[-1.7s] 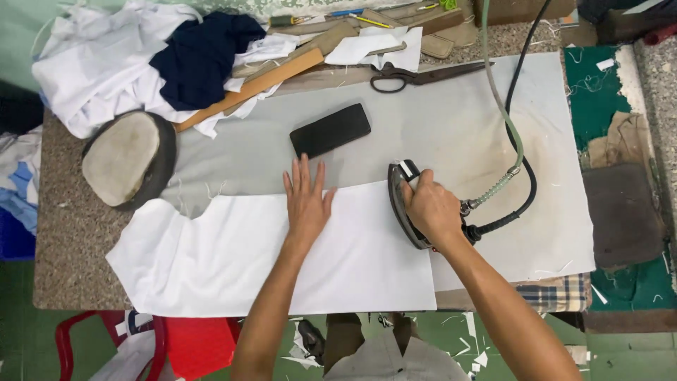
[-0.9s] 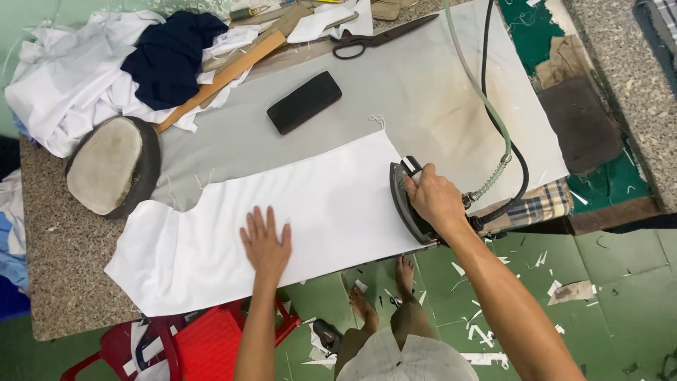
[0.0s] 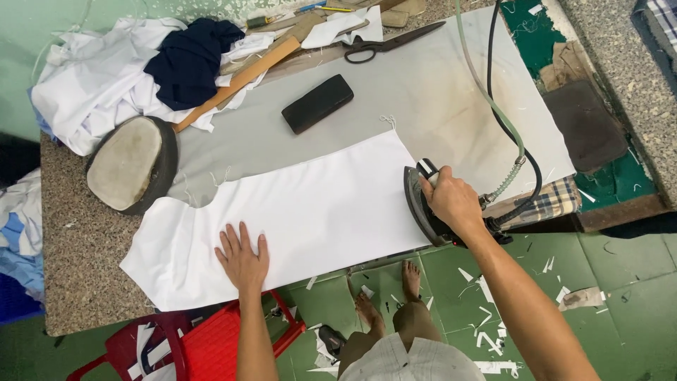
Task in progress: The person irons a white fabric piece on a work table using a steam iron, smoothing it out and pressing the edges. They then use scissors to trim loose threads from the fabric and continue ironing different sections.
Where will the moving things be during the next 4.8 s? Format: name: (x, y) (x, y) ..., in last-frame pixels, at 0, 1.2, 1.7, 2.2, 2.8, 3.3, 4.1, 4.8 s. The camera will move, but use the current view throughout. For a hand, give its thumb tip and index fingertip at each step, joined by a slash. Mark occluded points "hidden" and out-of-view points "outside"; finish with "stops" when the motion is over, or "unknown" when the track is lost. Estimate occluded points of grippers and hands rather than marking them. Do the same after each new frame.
steam iron: (432, 206) (380, 140) (306, 160) (308, 161) (367, 152) (390, 134) (342, 152) (225, 182)
left hand: (262, 236)/(241, 225) (316, 189)/(296, 176) (238, 200)/(219, 195) (271, 186)/(252, 168) (274, 189)/(255, 172) (275, 187)/(254, 171) (258, 209)/(237, 204) (216, 231)/(194, 226)
right hand: (423, 183)/(440, 187) (368, 150)/(364, 138) (285, 173)/(296, 162) (279, 149)/(298, 150) (348, 133)/(368, 137) (374, 118)/(392, 117) (327, 161)/(328, 150) (195, 191)/(217, 176)

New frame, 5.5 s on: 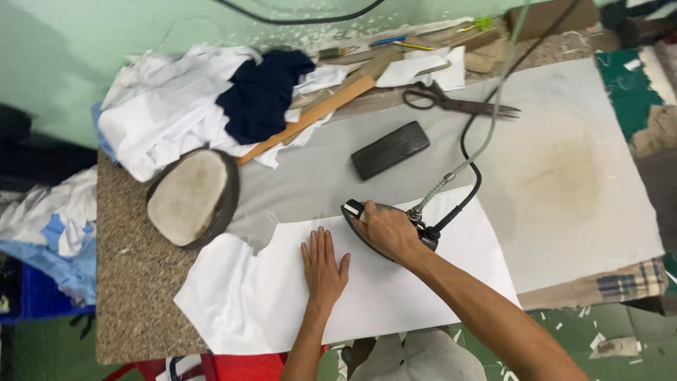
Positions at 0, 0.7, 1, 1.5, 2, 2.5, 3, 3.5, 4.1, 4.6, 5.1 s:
steam iron: (383, 229) (498, 197) (497, 189) (499, 187) (482, 197) (373, 237) (326, 240) (277, 248) (281, 248) (282, 241) (282, 218)
white garment piece: (354, 277) (354, 277) (354, 277) (354, 277) (354, 277) (354, 277) (354, 277) (337, 285) (351, 280) stops
large tailor's scissors: (450, 104) (448, 111) (433, 105) (345, 129) stops
white fabric strip: (410, 69) (410, 69) (404, 71) (334, 110) stops
left hand: (347, 253)/(329, 232) (447, 122)/(455, 106) (434, 114)/(435, 102) (352, 133)/(344, 128) (366, 229)/(345, 211) (297, 293)/(274, 282) (295, 287)/(271, 275) (224, 280)/(202, 278) (187, 319)/(158, 321) (263, 265)/(236, 247) (298, 259)/(266, 240)
right hand: (354, 224)/(371, 219) (471, 188)/(488, 184) (472, 187)/(486, 182) (475, 178)/(490, 177) (460, 192)/(477, 182) (355, 250)/(363, 229) (311, 262)/(314, 240) (263, 266)/(270, 245) (263, 269)/(272, 246) (251, 247)/(267, 238) (255, 222)/(272, 215)

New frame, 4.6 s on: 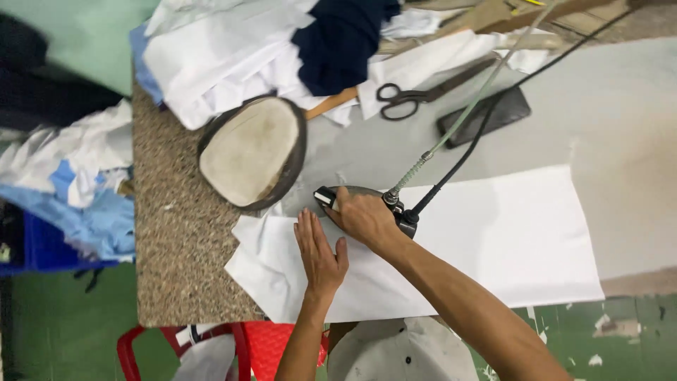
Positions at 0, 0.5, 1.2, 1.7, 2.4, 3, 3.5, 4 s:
steam iron: (362, 211) (364, 186) (390, 203) (401, 207) (481, 204) (571, 168) (541, 183) (356, 205)
black rectangular block: (483, 116) (483, 116) (483, 116) (483, 116) (483, 116) (492, 113) (395, 178) (252, 273)
left hand: (342, 236)/(315, 213) (366, 231)/(333, 207) (361, 224)/(334, 198) (367, 215)/(345, 187) (367, 215)/(348, 189) (482, 144)/(471, 108) (400, 203)/(376, 184) (257, 292)/(282, 266)
right hand: (327, 215)/(345, 206) (332, 187)/(352, 181) (359, 189)/(378, 190) (372, 193)/(392, 194) (462, 183)/(479, 187) (551, 158)/(566, 153) (522, 202)/(523, 179) (326, 222)/(346, 207)

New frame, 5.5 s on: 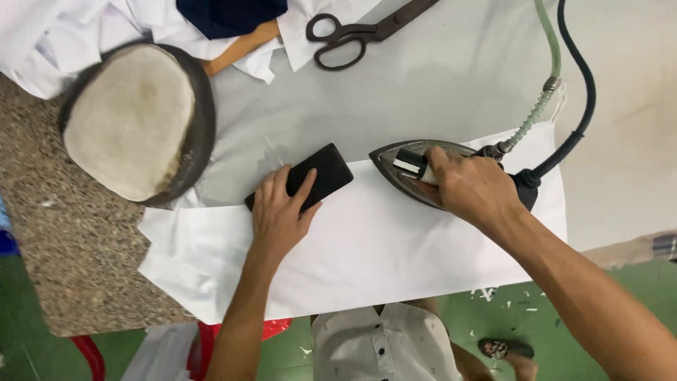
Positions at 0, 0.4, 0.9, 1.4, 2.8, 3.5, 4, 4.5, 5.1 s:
steam iron: (444, 175) (514, 167) (523, 171) (523, 170) (627, 53) (643, 49) stops
white garment piece: (365, 238) (365, 238) (365, 238) (365, 238) (365, 238) (365, 238) (365, 238) (365, 238) (339, 241)
black rectangular block: (301, 183) (333, 182) (267, 130) (387, 97) stops
left hand: (320, 202)/(315, 171) (349, 200)/(352, 168) (305, 162)/(302, 135) (322, 199)/(313, 167) (391, 151)/(393, 118) (321, 235)/(288, 215) (309, 243)/(272, 232) (290, 220)/(258, 204) (190, 216)/(171, 229)
right hand: (424, 185)/(439, 166) (502, 173)/(518, 150) (510, 174)/(528, 152) (503, 162)/(535, 153) (666, 84)/outside (451, 238)/(455, 204) (471, 228)/(473, 197) (467, 235)/(468, 203) (405, 292)/(402, 258)

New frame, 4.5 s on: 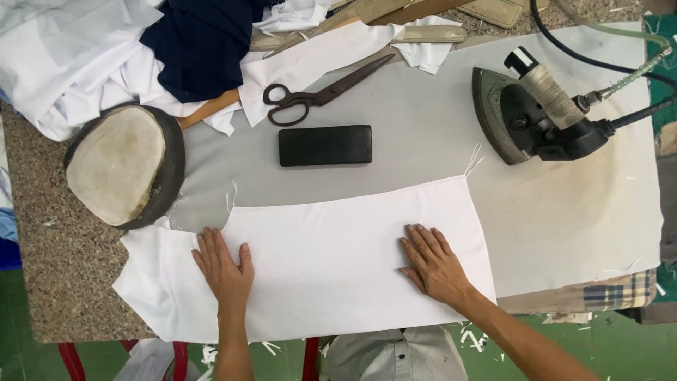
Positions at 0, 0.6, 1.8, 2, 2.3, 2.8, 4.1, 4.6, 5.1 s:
steam iron: (529, 112) (529, 112) (508, 185) (496, 229) (450, 281) (418, 251) (377, 219) (413, 219) (421, 213)
white garment piece: (312, 265) (285, 267) (276, 267) stops
left hand: (243, 245)/(216, 229) (159, 236)/(141, 246) (366, 244)/(348, 212) (345, 236)/(329, 205) (345, 236)/(328, 205) (351, 239)/(334, 206) (273, 228)/(246, 203) (274, 228)/(248, 204) (280, 220)/(250, 194)
right hand: (400, 268)/(399, 239) (337, 318)/(337, 285) (512, 161)/(531, 164) (497, 209)/(512, 207) (447, 276)/(468, 256) (407, 236)/(430, 236) (357, 205)/(382, 203) (398, 202)/(422, 199) (405, 197)/(428, 195)

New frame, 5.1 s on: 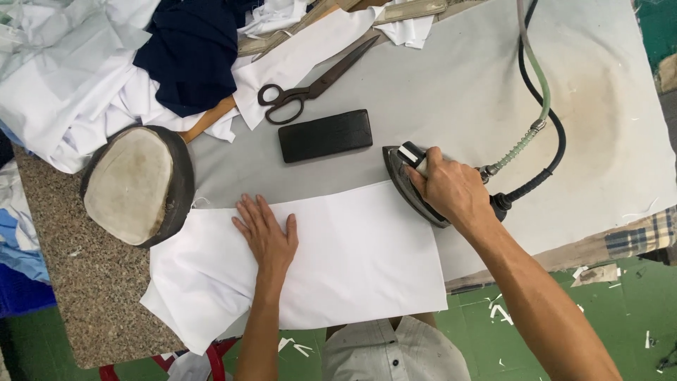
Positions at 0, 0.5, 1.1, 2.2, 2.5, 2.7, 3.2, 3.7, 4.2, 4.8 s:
steam iron: (428, 185) (436, 173) (491, 103) (501, 64) stops
large tailor's scissors: (312, 91) (312, 91) (312, 91) (322, 112) (384, 222) (446, 244) (487, 235) (467, 217) (429, 143) (390, 101)
black rectangular block: (325, 135) (326, 139) (348, 164) (298, 147) stops
left hand: (292, 216)/(259, 195) (343, 157)/(331, 121) (365, 183)/(358, 150) (297, 93)/(329, 97) (363, 195)/(382, 206) (424, 215)/(446, 232) (420, 223)/(402, 193) (422, 219)/(402, 189) (426, 220)/(404, 191) (271, 232)/(247, 219)
right hand: (410, 172)/(433, 166) (419, 157)/(439, 154) (493, 108)/(521, 72) (484, 128)/(480, 111) (436, 264)/(416, 248) (463, 283)/(427, 257) (497, 273)/(508, 275) (481, 247)/(483, 250) (439, 181)/(449, 157) (389, 226)/(403, 206)

